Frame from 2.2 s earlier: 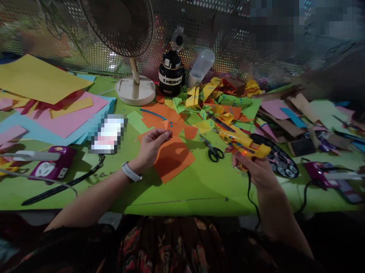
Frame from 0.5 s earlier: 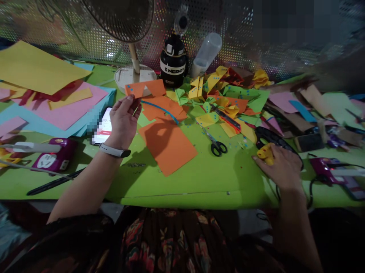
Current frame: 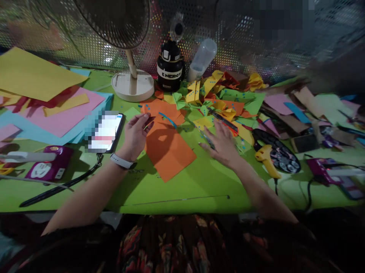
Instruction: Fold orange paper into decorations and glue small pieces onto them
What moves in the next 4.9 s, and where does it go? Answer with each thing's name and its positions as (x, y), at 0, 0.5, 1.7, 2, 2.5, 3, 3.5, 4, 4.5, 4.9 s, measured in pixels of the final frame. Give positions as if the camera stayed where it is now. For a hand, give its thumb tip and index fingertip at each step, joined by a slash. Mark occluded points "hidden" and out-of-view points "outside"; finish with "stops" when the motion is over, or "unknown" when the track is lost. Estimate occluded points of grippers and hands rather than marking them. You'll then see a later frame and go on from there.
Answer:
folded orange paper with blue dots: (157, 111) (161, 115) (167, 118) (168, 120) (179, 134) (178, 137) (179, 137) (184, 136) (186, 142) (186, 144)
left hand: (148, 115)/(145, 116) (153, 118)/(150, 120) (160, 123)/(156, 125) (163, 125)/(159, 126) (173, 135)/(172, 136) (175, 136)/(173, 136) (175, 136)/(173, 137) (177, 138)/(175, 139) (182, 143)/(177, 144) (181, 142)/(174, 147)
right hand: (201, 143)/(204, 128) (182, 140)/(187, 128) (192, 127)/(189, 122) (205, 121)/(191, 119) (183, 145)/(176, 127) (177, 150)/(175, 127) (176, 151)/(175, 128) (189, 136)/(189, 117) (189, 136)/(186, 119) (198, 129)/(197, 126)

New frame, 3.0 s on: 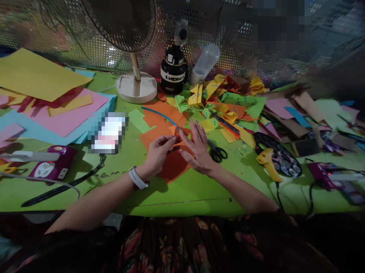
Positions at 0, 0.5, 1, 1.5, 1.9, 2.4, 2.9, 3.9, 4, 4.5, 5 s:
folded orange paper with blue dots: (181, 139) (182, 139) (188, 138) (190, 144) (189, 146) (188, 146) (190, 144) (191, 143) (192, 143) (190, 147) (191, 152)
left hand: (178, 138)/(176, 138) (179, 138)/(177, 139) (181, 140)/(178, 141) (185, 145)/(180, 146) (185, 144)/(177, 148) (185, 145)/(178, 148) (178, 138)/(178, 137) (175, 134)/(176, 136) (175, 134)/(174, 138) (181, 140)/(179, 146) (186, 141)/(183, 152)
right hand: (180, 152)/(179, 129) (179, 153)/(179, 130) (192, 138)/(192, 119) (192, 138)/(189, 121) (202, 132)/(200, 128) (195, 136)/(193, 135) (192, 137)/(192, 140) (194, 136)/(193, 141) (195, 136)/(194, 140) (187, 145)/(189, 143) (189, 143)/(191, 150)

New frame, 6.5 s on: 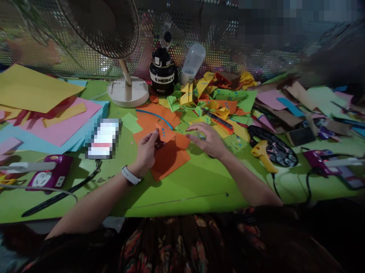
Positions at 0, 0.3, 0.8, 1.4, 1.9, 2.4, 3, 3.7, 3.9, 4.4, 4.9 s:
yellow hot glue gun: (261, 152) (261, 152) (261, 152) (260, 150) (280, 146) (206, 133) (196, 142) stops
folded orange paper with blue dots: (172, 139) (171, 141) (168, 140) (160, 135) (161, 134) (163, 135) (166, 136) stops
left hand: (160, 129)/(159, 136) (164, 134)/(172, 136) (174, 141)/(172, 140) (167, 136)/(166, 135) (169, 137)/(167, 136) (171, 139)/(168, 138) (174, 143)/(172, 142) stops
right hand: (186, 136)/(188, 134) (183, 139)/(186, 142) (202, 126)/(201, 126) (257, 158)/(268, 153) (271, 151)/(280, 148) (196, 145)/(196, 142) (188, 150)/(186, 146) stops

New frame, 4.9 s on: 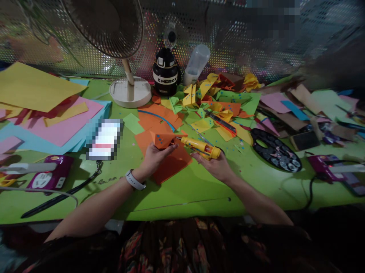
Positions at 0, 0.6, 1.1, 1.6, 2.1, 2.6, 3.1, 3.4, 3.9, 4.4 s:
yellow hot glue gun: (201, 147) (239, 148) (262, 154) (263, 155) stops
folded orange paper with blue dots: (169, 140) (163, 137) (158, 132) (159, 134) (163, 135) (165, 137) (168, 140) (168, 140) stops
left hand: (177, 147)/(175, 144) (172, 142)/(170, 140) (166, 136)/(163, 133) (168, 137)/(165, 134) (170, 140)/(168, 137) (172, 141)/(170, 139) (176, 145)/(174, 143) (178, 146)/(176, 144) (180, 148)/(178, 146) (180, 149)/(179, 147)
right hand: (191, 155)/(189, 149) (231, 151)/(239, 143) (258, 160)/(271, 151) unknown

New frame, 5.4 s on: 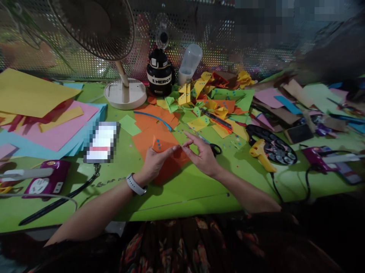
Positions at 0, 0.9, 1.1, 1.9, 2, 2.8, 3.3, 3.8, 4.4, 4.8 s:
yellow hot glue gun: (259, 151) (259, 151) (259, 151) (259, 151) (262, 150) (272, 145) (231, 127) (210, 136) (197, 145) (197, 145)
folded orange paper with blue dots: (168, 143) (180, 135) (183, 134) (171, 142) (169, 139) (164, 136) (164, 136) (162, 137) stops
left hand: (177, 148)/(176, 145) (181, 153)/(178, 145) (179, 148)/(179, 152) (179, 148)/(179, 149) (177, 146)/(177, 146) (172, 142)/(173, 143) stops
right hand: (184, 147)/(181, 130) (194, 137)/(196, 121) (195, 136)/(197, 121) (229, 127)/(228, 130) (254, 134)/(252, 141) (269, 153)/(278, 143) (217, 140)/(215, 134) (201, 145)/(201, 146) (189, 155)/(191, 156) (189, 155)/(191, 156)

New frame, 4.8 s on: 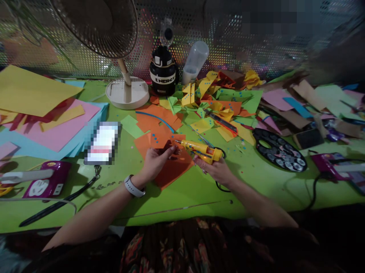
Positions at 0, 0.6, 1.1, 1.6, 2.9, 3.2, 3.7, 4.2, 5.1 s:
yellow hot glue gun: (201, 150) (201, 150) (200, 150) (200, 150) (199, 151) (198, 151) (243, 147) (265, 155) (263, 157)
right hand: (193, 161)/(195, 161) (192, 161)/(195, 161) (192, 161)/(195, 160) (192, 161)/(195, 161) (193, 160)/(193, 159) (192, 161)/(192, 158) (237, 154)/(246, 141) (261, 162)/(272, 153) (256, 157)/(270, 146)

